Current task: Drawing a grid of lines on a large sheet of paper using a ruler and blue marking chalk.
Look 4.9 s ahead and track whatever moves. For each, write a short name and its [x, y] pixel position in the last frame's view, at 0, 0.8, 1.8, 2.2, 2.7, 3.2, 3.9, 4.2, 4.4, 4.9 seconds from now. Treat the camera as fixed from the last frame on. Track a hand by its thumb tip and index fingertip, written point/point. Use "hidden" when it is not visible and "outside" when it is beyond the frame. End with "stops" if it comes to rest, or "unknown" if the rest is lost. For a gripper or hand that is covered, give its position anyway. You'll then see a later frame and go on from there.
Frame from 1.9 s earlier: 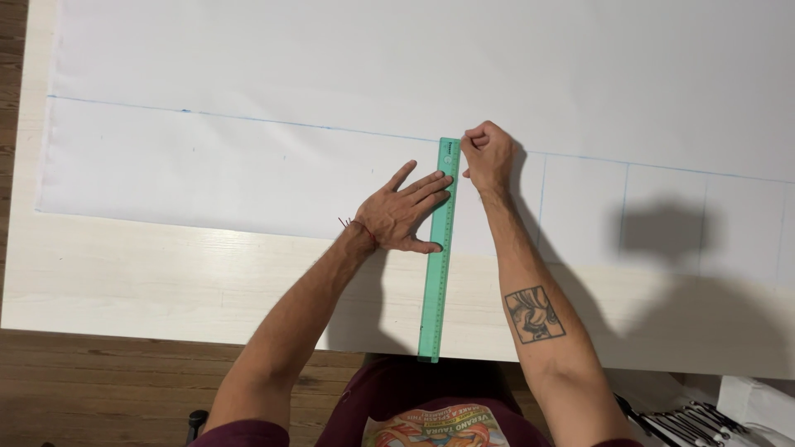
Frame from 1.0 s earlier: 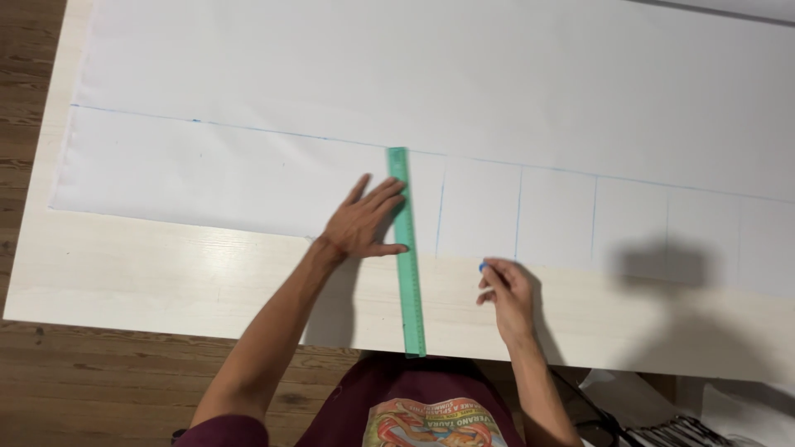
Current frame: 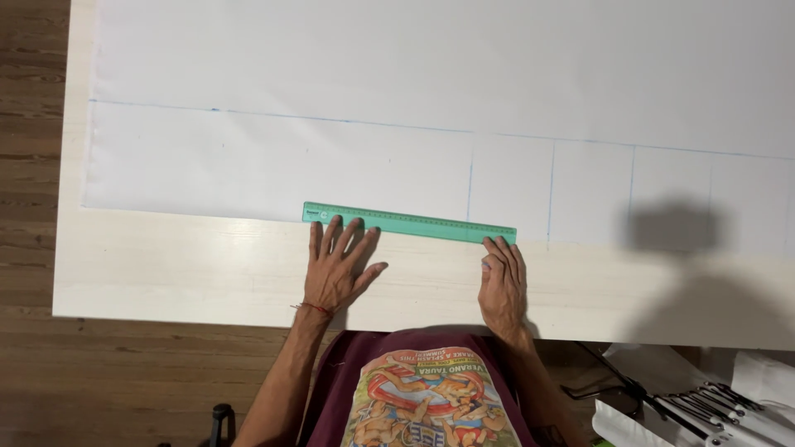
green plastic ruler: [409, 223] [406, 226] [398, 228] [388, 227] [386, 224] [387, 225] stops
blue marking chalk: hidden hidden [385, 212] [388, 214] [389, 209] [387, 206] [369, 190] [310, 200] [314, 204] [320, 201]
right hand: [483, 263]/[483, 260] [481, 264]/[482, 261] [384, 212]/[388, 207] [388, 214]/[389, 209] [389, 211]/[391, 209] [390, 210]/[391, 207] [366, 189]/[373, 181] [312, 204]/[312, 198] [315, 205]/[317, 199] [321, 202]/[323, 198]

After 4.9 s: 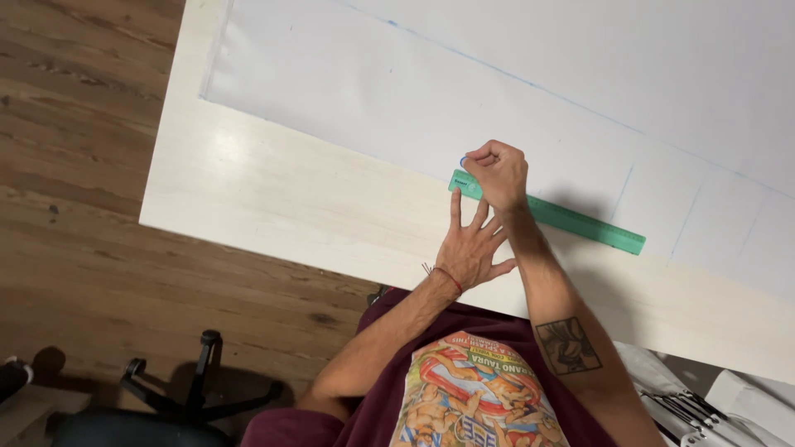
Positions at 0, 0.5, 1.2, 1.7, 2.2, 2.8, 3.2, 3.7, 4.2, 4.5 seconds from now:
green plastic ruler: [547, 212] [540, 218] [521, 214] [530, 206] stops
blue marking chalk: [463, 161] [518, 151] [571, 224] [560, 230] [561, 227] [563, 227] [563, 227] [589, 177] [576, 102] [580, 100]
left hand: [517, 258]/[516, 217] [515, 260]/[509, 217] [527, 216]/[538, 165] [532, 206]/[551, 152] stops
right hand: [466, 163]/[467, 158] [520, 153]/[525, 144] [571, 227]/[576, 222] [562, 234]/[564, 228] [564, 232]/[566, 226] [563, 232]/[566, 225] [564, 231]/[568, 224] [591, 181]/[594, 176] [576, 105]/[578, 101] [583, 102]/[581, 99]

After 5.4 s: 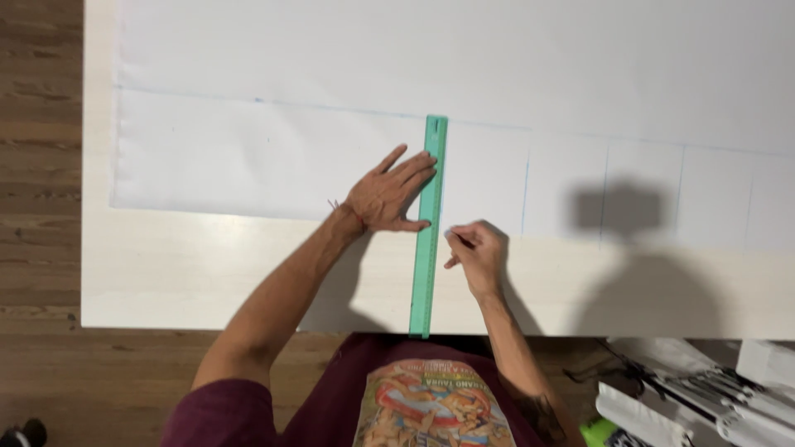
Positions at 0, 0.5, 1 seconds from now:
green plastic ruler: [429, 226] [339, 228] [340, 225]
blue marking chalk: [448, 233] [464, 237] [468, 231]
left hand: [431, 228]/[434, 173] [343, 224]/[342, 168] [342, 222]/[343, 166]
right hand: [450, 239]/[452, 233] [465, 239]/[466, 231] [469, 234]/[472, 226]

